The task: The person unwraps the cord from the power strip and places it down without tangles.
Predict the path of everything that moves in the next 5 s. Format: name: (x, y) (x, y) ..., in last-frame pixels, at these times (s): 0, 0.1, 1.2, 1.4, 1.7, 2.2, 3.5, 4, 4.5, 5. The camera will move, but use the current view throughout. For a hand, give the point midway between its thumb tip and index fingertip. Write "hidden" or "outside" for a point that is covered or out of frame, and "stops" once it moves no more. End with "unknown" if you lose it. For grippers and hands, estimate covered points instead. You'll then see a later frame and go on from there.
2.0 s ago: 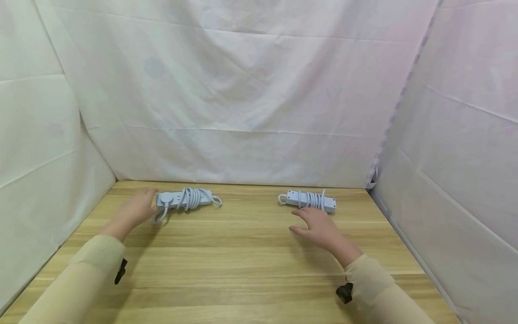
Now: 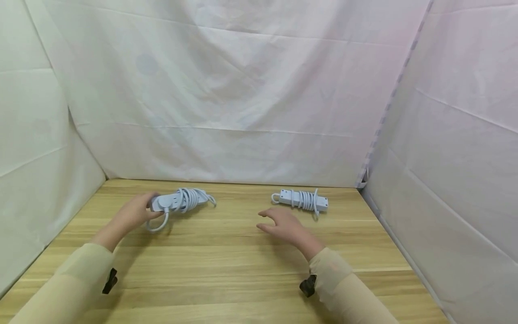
white power strip with cord: (180, 202) (180, 202) (189, 200) (192, 199) (200, 196) (214, 197) (232, 200) (231, 201) (228, 206) (227, 204)
left hand: (160, 207) (160, 207) (173, 207) (176, 207) (183, 205) (198, 204) (219, 209) (222, 210) stops
right hand: (259, 221) (257, 221) (242, 215) (239, 214) (233, 214) (227, 210) (221, 206) (220, 207) stops

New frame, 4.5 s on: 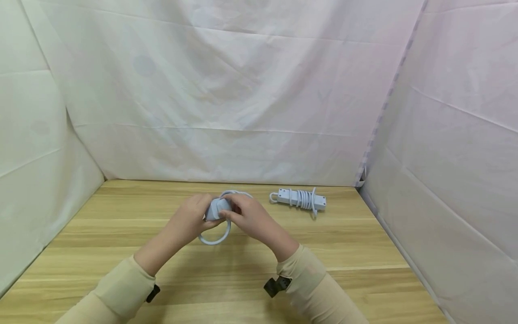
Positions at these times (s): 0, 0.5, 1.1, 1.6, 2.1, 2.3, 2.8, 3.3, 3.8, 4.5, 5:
white power strip with cord: (225, 204) (224, 203) (224, 203) (223, 203) (222, 204) (223, 203) (222, 203) (218, 200) (216, 193) (218, 187) (222, 184)
left hand: (219, 212) (218, 212) (216, 212) (216, 213) (216, 215) (218, 213) (215, 213) (209, 211) (199, 204) (198, 197) (201, 194)
right hand: (219, 209) (220, 208) (221, 208) (222, 209) (222, 210) (223, 210) (223, 209) (225, 207) (228, 215) (241, 224) (242, 235)

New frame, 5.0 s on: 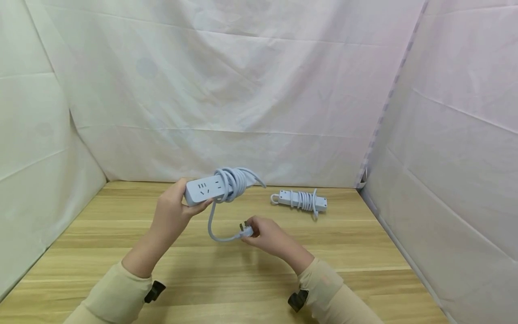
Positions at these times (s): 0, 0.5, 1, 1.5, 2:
white power strip with cord: (223, 184) (233, 180) (237, 183) (229, 185) (232, 193)
left hand: (203, 194) (213, 188) (217, 191) (210, 193) (212, 202)
right hand: (243, 235) (241, 237) (242, 234) (251, 221) (260, 204)

